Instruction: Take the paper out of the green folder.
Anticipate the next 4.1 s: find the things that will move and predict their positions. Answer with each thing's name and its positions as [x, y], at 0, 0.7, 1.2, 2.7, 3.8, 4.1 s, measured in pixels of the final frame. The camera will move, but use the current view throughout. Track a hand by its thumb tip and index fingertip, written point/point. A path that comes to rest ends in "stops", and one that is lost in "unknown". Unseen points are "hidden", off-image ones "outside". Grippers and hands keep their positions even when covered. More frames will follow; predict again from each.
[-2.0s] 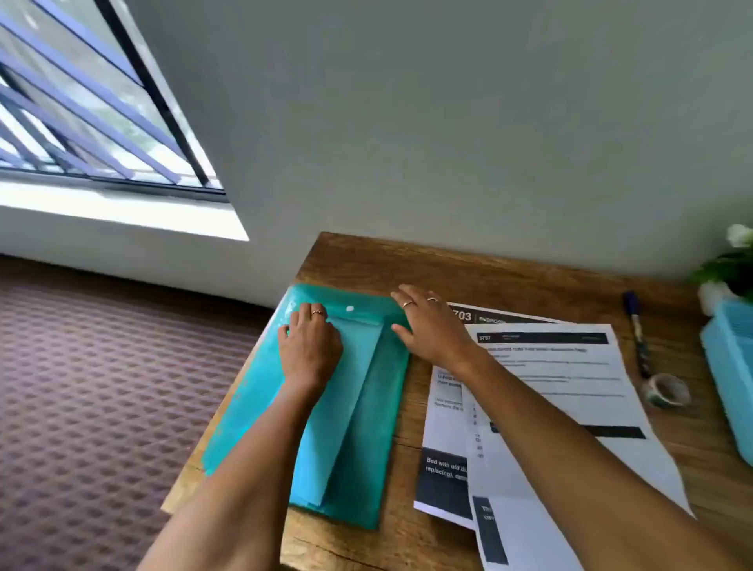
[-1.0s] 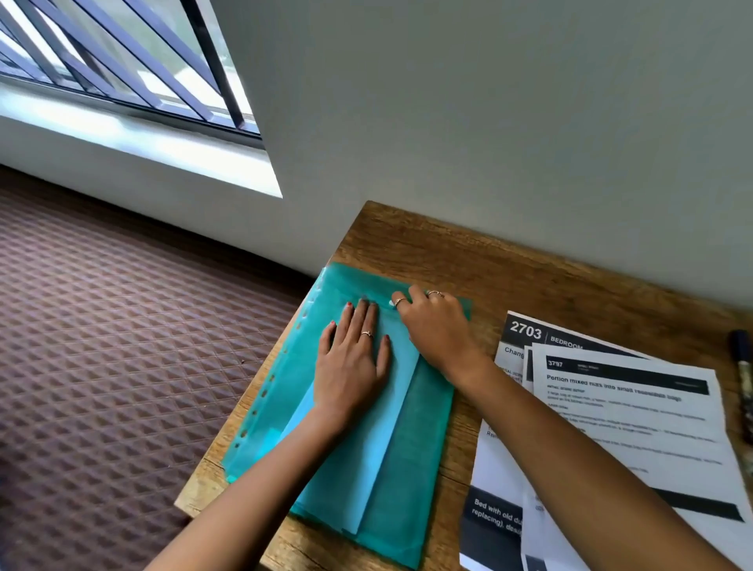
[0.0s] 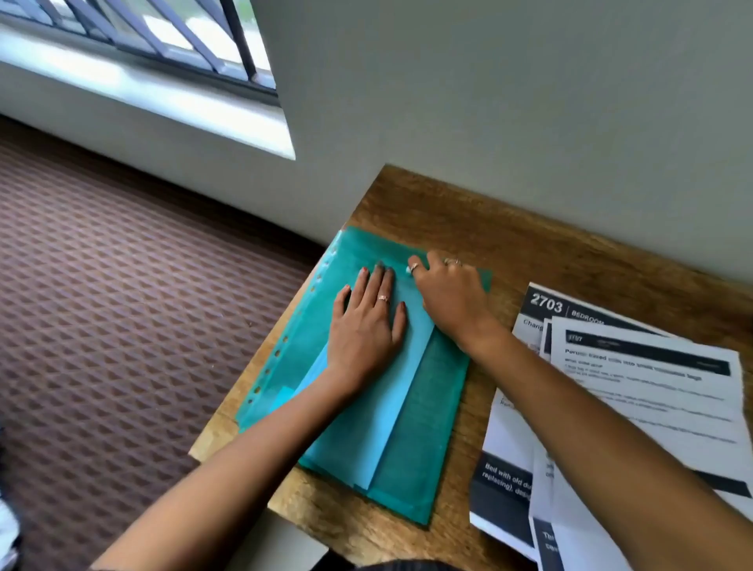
stack of white envelopes: [371, 383] [371, 383] [371, 383] [371, 383] [374, 363] [388, 338]
left hand: [401, 304]/[386, 271] [406, 302]/[392, 271] [403, 278]/[389, 245] [376, 248]/[379, 251] [388, 250]/[385, 252] [389, 250]/[379, 229]
right hand: [431, 280]/[422, 265] [446, 221]/[439, 218] [449, 245]/[424, 218] [418, 264]/[428, 270] [419, 267]/[413, 277] [425, 235]/[410, 220]

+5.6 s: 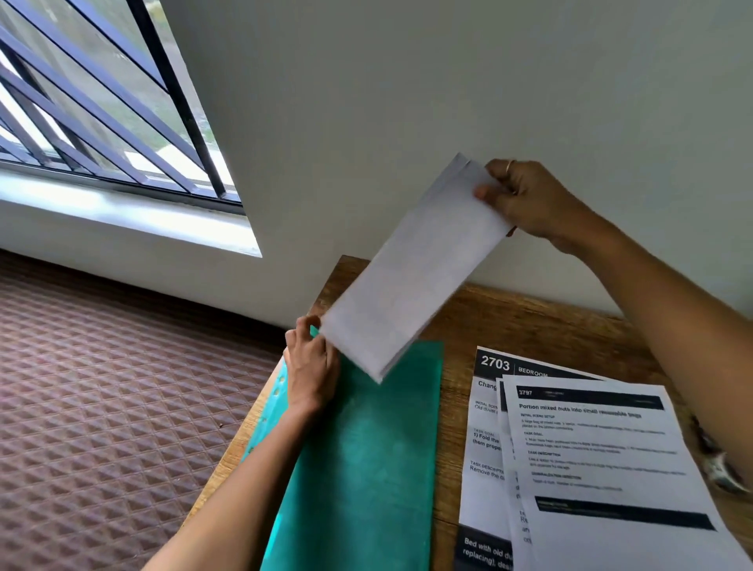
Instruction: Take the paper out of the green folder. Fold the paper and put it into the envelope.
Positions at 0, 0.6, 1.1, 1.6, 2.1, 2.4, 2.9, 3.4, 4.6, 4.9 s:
green plastic folder: [353, 459] [350, 485] [350, 485] [350, 485] [338, 495] [352, 467] [308, 463] stops
stack of white envelopes: [418, 268] [380, 372] [380, 374] [386, 368] [384, 378] [394, 347] [367, 428] [362, 439] [351, 432] [351, 432]
left hand: [336, 325]/[340, 336] [353, 330]/[349, 328] [372, 345]/[354, 327] [384, 345]/[347, 333] [373, 350]/[343, 345] [369, 323]/[360, 327] [359, 378]/[350, 355] [378, 382]/[362, 356] [518, 451]/[501, 374] [518, 448]/[504, 374]
right hand: [479, 188]/[483, 203] [407, 289]/[406, 279] [408, 297]/[409, 275] [407, 341]/[415, 310] [391, 365]/[407, 323] [412, 328]/[408, 289] [398, 404]/[405, 357] [497, 461]/[503, 408] [624, 482]/[630, 368] [639, 438]/[668, 377]

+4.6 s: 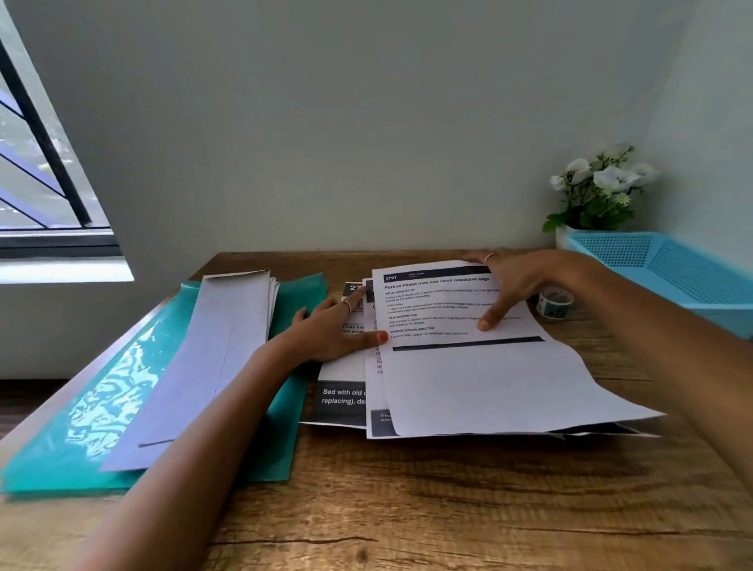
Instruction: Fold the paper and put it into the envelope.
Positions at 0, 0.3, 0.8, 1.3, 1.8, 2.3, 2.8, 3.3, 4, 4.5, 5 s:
printed paper sheet headed 3797: [468, 341] [468, 341] [466, 342] [460, 349] [459, 367] [463, 392] [463, 368] [464, 362] [466, 357] [458, 371] [457, 365]
left hand: [386, 333]/[364, 283] [385, 330]/[364, 279] [399, 291]/[382, 267] [407, 298]/[399, 281] [422, 338]/[432, 324] [429, 343]/[440, 319] [424, 342]/[420, 310] [410, 323]/[401, 288] [350, 269]/[395, 298] [391, 330]/[391, 305] [385, 307]/[389, 295]
right hand: [478, 330]/[463, 255] [479, 293]/[485, 245] [482, 264]/[488, 249] [499, 289]/[492, 274] [487, 337]/[487, 337] [465, 343]/[450, 317] [498, 338]/[494, 297] [505, 327]/[516, 283] [528, 318]/[533, 306] [545, 318]/[521, 323] [478, 294]/[482, 289]

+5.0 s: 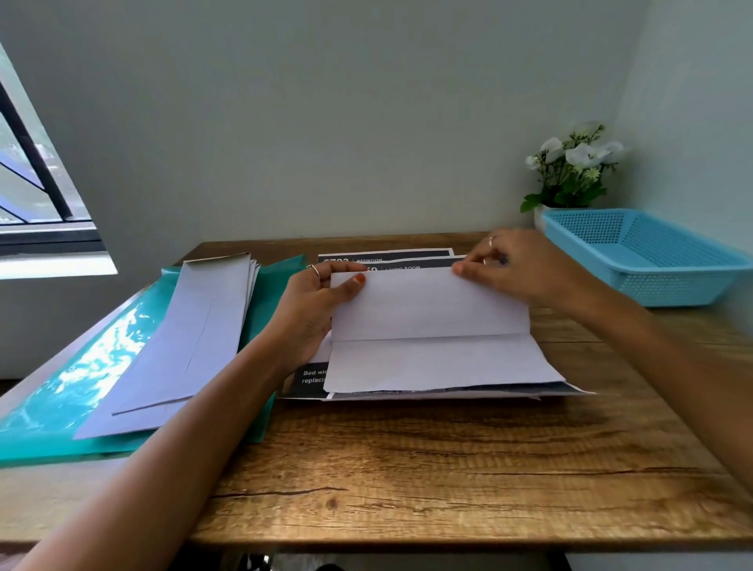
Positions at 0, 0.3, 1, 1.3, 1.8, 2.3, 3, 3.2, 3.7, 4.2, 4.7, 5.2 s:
printed paper sheet headed 3797: [432, 332] [435, 350] [418, 333] [407, 300] [415, 298] [437, 263] [426, 292] [426, 308] [421, 319] [404, 298] [410, 280] [410, 273]
left hand: [360, 279]/[365, 267] [370, 280]/[378, 277] [349, 269]/[356, 264] [325, 254]/[329, 248] [334, 248]/[338, 241] [320, 237]/[365, 260] [349, 275]/[355, 266] [345, 262]/[353, 259] [345, 263]/[351, 261] [322, 257]/[331, 259] [314, 239]/[310, 250] [295, 239]/[305, 262]
right hand: [451, 263]/[456, 261] [384, 275]/[390, 281] [503, 273]/[505, 284] [498, 256]/[491, 262] [489, 276]/[483, 254] [515, 266]/[506, 245] [525, 250]/[500, 260] [464, 228]/[456, 245] [372, 268]/[393, 284] [455, 277]/[468, 283] [477, 246]/[473, 251] [470, 274]/[462, 259]

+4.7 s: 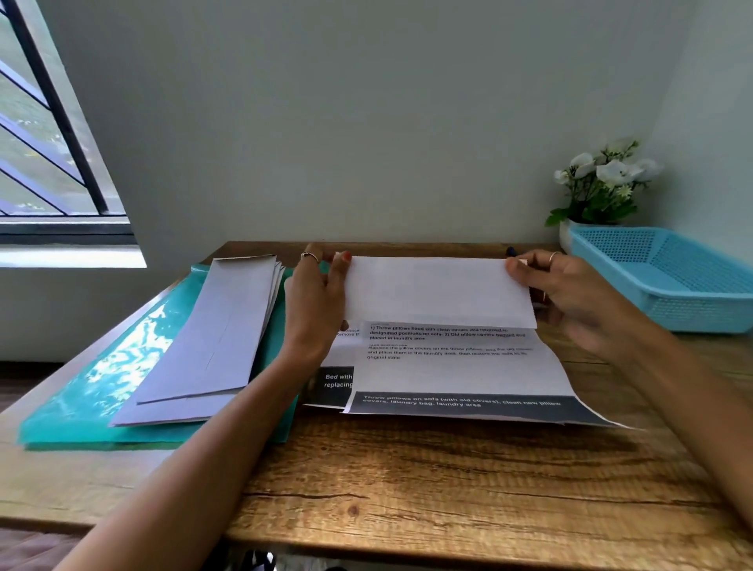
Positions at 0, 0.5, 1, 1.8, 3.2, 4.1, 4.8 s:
white envelope with yellow flap: [220, 326] [220, 326] [232, 326] [234, 288] [252, 367] stops
printed paper sheet headed 3797: [435, 292] [434, 284] [434, 275] [437, 278] [466, 262] [490, 323] [473, 358]
left hand: [343, 247]/[338, 257] [324, 246]/[332, 269] [288, 297]/[224, 291] [276, 269]/[229, 243] [394, 374]/[391, 331] [396, 380]/[395, 324] [392, 380]/[399, 339]
right hand: [505, 262]/[500, 266] [495, 289]/[487, 273] [492, 284]/[485, 266] [496, 284]/[489, 267] [523, 266]/[519, 251] [544, 290]/[545, 283] [428, 415]/[386, 371]

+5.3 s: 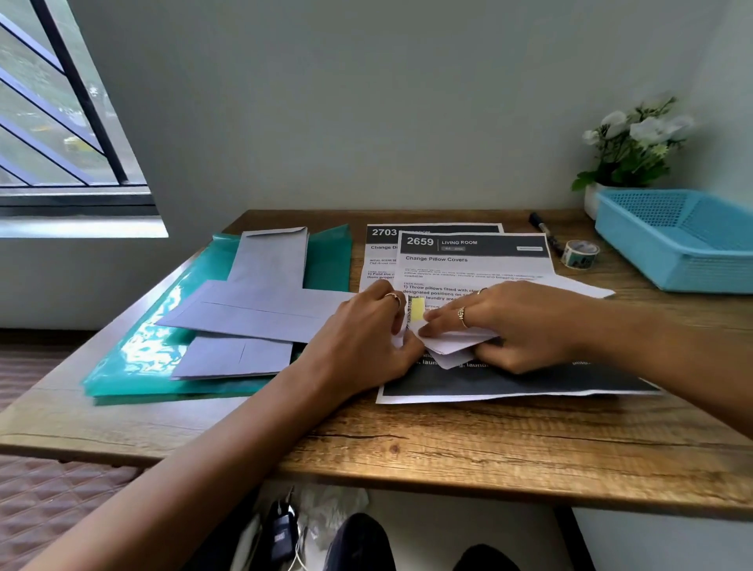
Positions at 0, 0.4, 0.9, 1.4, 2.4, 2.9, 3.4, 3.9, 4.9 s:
white envelope with yellow flap: [288, 316] [288, 311] [287, 311] [282, 313] [307, 271] [324, 261] [339, 259] [361, 288] [329, 321]
printed paper sheet headed 3797: [508, 316] [505, 306] [494, 310] [491, 316] [459, 271] [471, 224] [485, 249] hidden hidden
left hand: [423, 332]/[400, 327] [412, 325]/[397, 331] [409, 320]/[396, 328] [426, 325]/[409, 317] [413, 312]/[408, 216] [443, 279]/[424, 186] [465, 261]/[447, 167] [479, 219]/[397, 123] [328, 204]/[342, 200]
right hand: [467, 345]/[409, 326] [444, 325]/[396, 309] [434, 329]/[415, 314] [450, 280]/[432, 274] [469, 254]/[469, 229] [472, 218]/[474, 209] [458, 231]/[433, 226] [451, 199]/[446, 186] [366, 230]/[369, 204]

